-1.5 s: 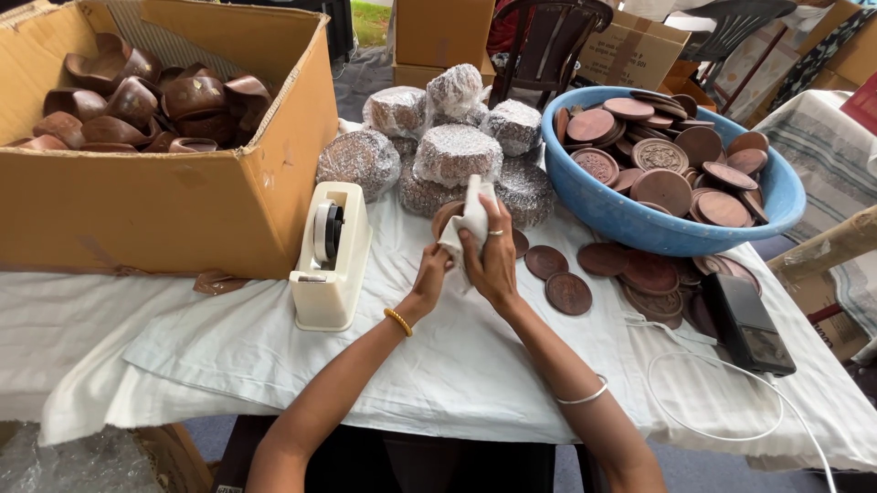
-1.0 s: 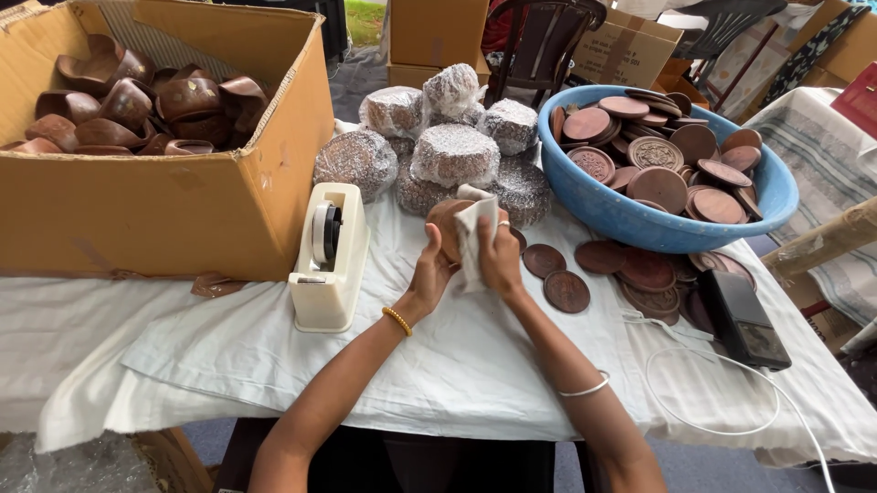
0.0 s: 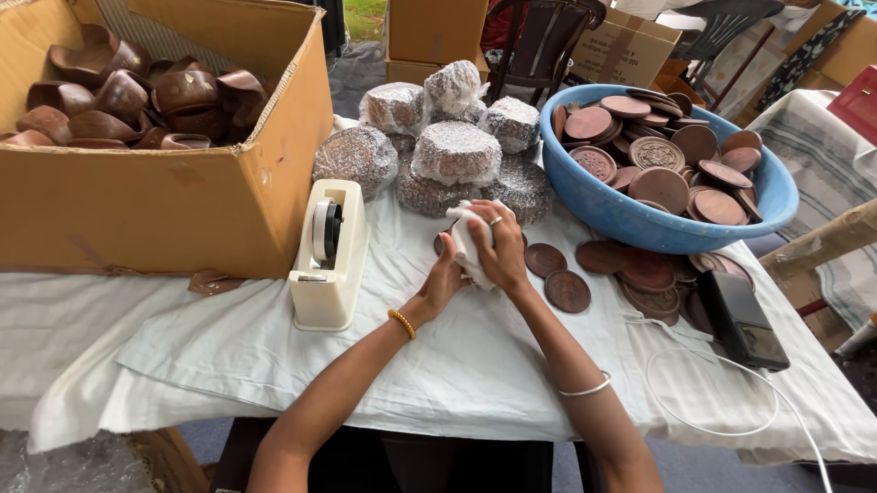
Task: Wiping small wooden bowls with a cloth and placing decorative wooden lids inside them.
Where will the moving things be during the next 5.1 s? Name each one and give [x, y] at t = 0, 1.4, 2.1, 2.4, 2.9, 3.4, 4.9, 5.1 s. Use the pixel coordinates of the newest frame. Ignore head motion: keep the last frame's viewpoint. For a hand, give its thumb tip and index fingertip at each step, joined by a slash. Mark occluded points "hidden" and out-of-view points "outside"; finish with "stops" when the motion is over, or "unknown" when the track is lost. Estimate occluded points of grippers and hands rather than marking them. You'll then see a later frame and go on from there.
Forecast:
small curved wooden bowl: [463, 244] [475, 234] [438, 234] [445, 234] [445, 237] [443, 241] [451, 238] [451, 239]
white wiping cloth: [467, 238] [482, 240] [538, 224] [465, 213] [446, 261] [455, 247] [462, 255] [467, 255]
left hand: [443, 236]/[476, 232] [452, 229]/[478, 241] [415, 204]/[448, 223] [427, 205]/[455, 211] [433, 223]/[448, 210] [434, 225]/[447, 215] [440, 227]/[448, 206] [438, 225]/[451, 207]
right hand: [472, 221]/[470, 207] [491, 223]/[498, 227] [556, 208]/[575, 205] [485, 231]/[481, 218] [460, 265]/[441, 254] [466, 258]/[459, 251] [460, 256]/[464, 242] [457, 251]/[459, 225]

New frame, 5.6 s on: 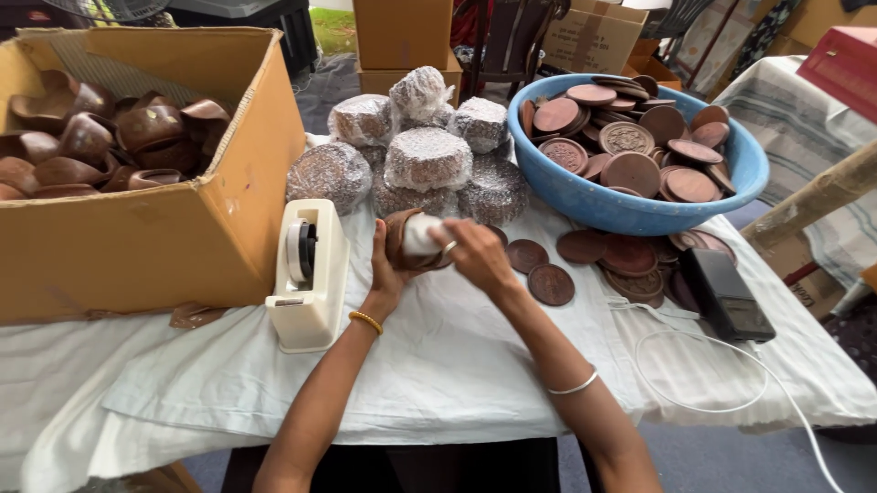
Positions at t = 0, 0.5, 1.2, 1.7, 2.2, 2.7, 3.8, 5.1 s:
white wiping cloth: [423, 234] [423, 250] [433, 255] [428, 245] [411, 279] [410, 274] [428, 222] [424, 234]
left hand: [376, 223]/[411, 216] [384, 224]/[416, 224] [398, 228]/[423, 227] [388, 226]/[417, 224] [399, 233]/[421, 232] [383, 230]/[406, 230] [400, 232]/[412, 213] [414, 237]/[399, 211]
right hand: [441, 243]/[429, 234] [429, 266]/[417, 258] [433, 258]/[432, 232] [430, 260]/[420, 248] [426, 280]/[425, 276] [427, 271]/[427, 271] [433, 231]/[429, 211] [435, 236]/[423, 221]

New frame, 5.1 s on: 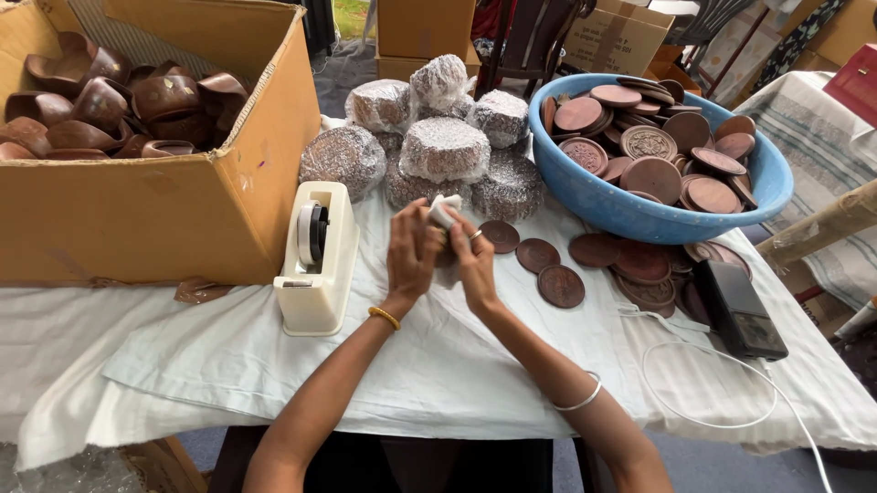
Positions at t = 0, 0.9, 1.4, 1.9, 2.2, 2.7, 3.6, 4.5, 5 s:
white wiping cloth: [444, 226] [452, 217] [454, 214] [454, 217] [436, 219] [430, 245] [431, 264] [483, 226] [464, 230]
left hand: [434, 227]/[420, 200] [447, 236]/[428, 200] [452, 237]/[430, 195] [455, 241]/[431, 198] [403, 212]/[420, 201] [387, 209]/[432, 205] [404, 212]/[444, 212] stops
right hand: [455, 228]/[444, 212] [460, 227]/[447, 208] [463, 225]/[451, 205] [460, 226]/[452, 204] [436, 248]/[430, 215] [439, 258]/[431, 244] [439, 260]/[432, 242] [456, 248]/[448, 232] [443, 251]/[437, 242]

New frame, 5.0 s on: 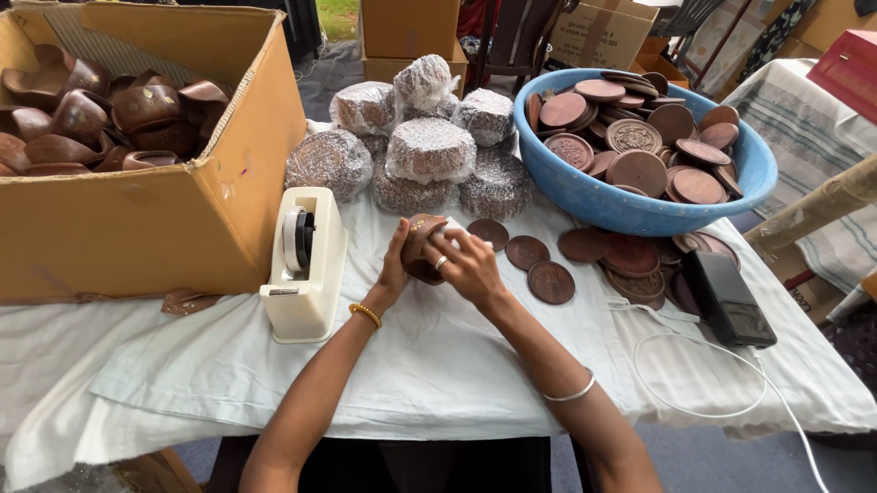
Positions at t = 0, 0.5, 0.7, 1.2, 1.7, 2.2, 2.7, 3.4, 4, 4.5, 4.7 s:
white wiping cloth: [454, 231] [442, 236] [463, 218] [462, 221] [440, 243] [441, 240] [420, 262] [444, 243] [420, 265] [445, 248] [456, 225]
left hand: [398, 219]/[435, 217] [396, 217]/[431, 213] [405, 220]/[435, 219] [405, 220]/[435, 213] [408, 220]/[437, 212] [408, 220]/[430, 209] [410, 221]/[422, 205] [418, 225]/[428, 212] [403, 219]/[420, 216] [416, 223]/[423, 217] [414, 224]/[421, 214]
right hand: [434, 253]/[427, 244] [425, 261]/[417, 250] [449, 244]/[441, 230] [443, 243]/[435, 237] [433, 254]/[430, 239] [437, 258]/[433, 256] [426, 262]/[424, 247] [440, 258]/[437, 243] [419, 266]/[417, 242] [441, 261]/[442, 247] [446, 244]/[446, 229]

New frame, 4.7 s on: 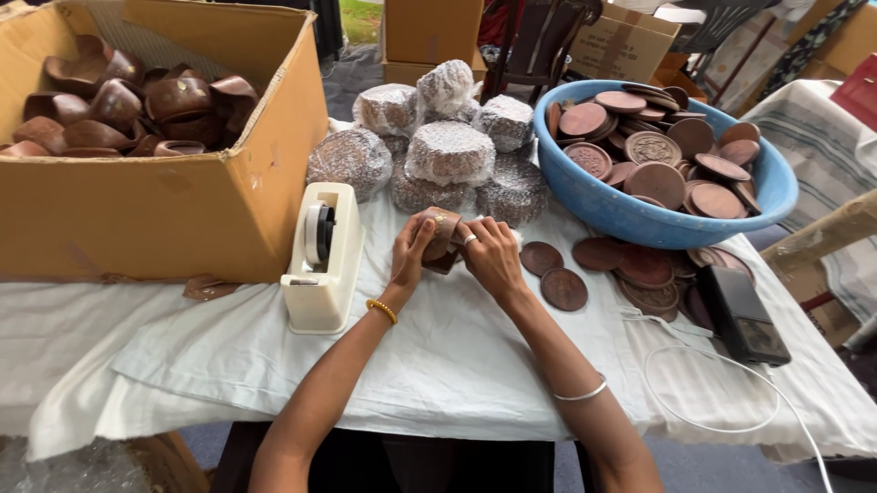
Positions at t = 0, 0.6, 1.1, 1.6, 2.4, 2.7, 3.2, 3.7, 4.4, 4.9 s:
white wiping cloth: [471, 226] [451, 274] [436, 266] [447, 257] [464, 243] [464, 246] [435, 267] [456, 235] [460, 255] [434, 252]
left hand: [430, 223]/[436, 213] [424, 219]/[431, 212] [449, 237]/[443, 209] [464, 269]/[444, 203] [438, 231]/[443, 217] [443, 233]/[447, 215] [426, 219]/[444, 217] [427, 220]/[447, 218] [432, 220]/[459, 224] [423, 222]/[448, 219]
right hand: [461, 244]/[461, 229] [437, 261]/[434, 251] [448, 268]/[449, 257] [460, 259]/[458, 239] [460, 251]/[458, 240] [464, 251]/[463, 237] [433, 266]/[436, 254] [454, 248]/[458, 239] [459, 247]/[455, 239] [448, 260]/[441, 251]

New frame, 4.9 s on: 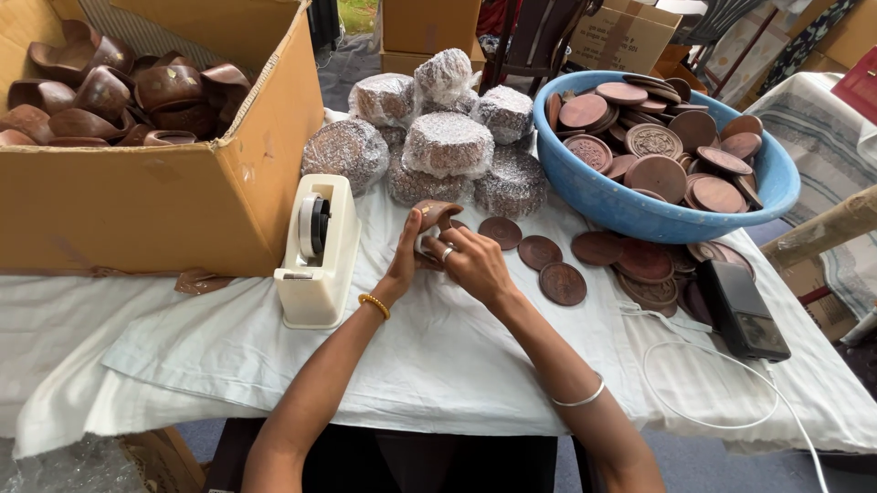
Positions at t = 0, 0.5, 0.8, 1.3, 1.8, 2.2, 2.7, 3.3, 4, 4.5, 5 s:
small curved wooden bowl: [434, 230] [440, 232] [441, 231] [437, 231] [439, 231] [438, 236] [421, 220] [460, 232] [457, 236] [453, 233] [436, 229]
white wiping cloth: [426, 244] [441, 255] [433, 245] [431, 245] [453, 261] [452, 261] [483, 189] [469, 193] [463, 196] [459, 199] [446, 206]
left hand: [415, 214]/[441, 210] [424, 215]/[447, 217] [421, 215]/[446, 216] [422, 214]/[447, 217] [425, 214]/[448, 220] [423, 218]/[445, 221] [411, 213]/[414, 197] [478, 270]/[438, 192] [476, 281]/[448, 195] [472, 269]/[444, 191] [467, 258]/[425, 192]
right hand: [440, 252]/[433, 242] [450, 249]/[445, 241] [440, 247]/[436, 239] [444, 256]/[439, 248] [453, 245]/[462, 244] [448, 236]/[450, 227] [480, 201]/[489, 195] [484, 205]/[473, 188] [483, 205]/[467, 193] [478, 210]/[461, 199] [456, 220]/[453, 197]

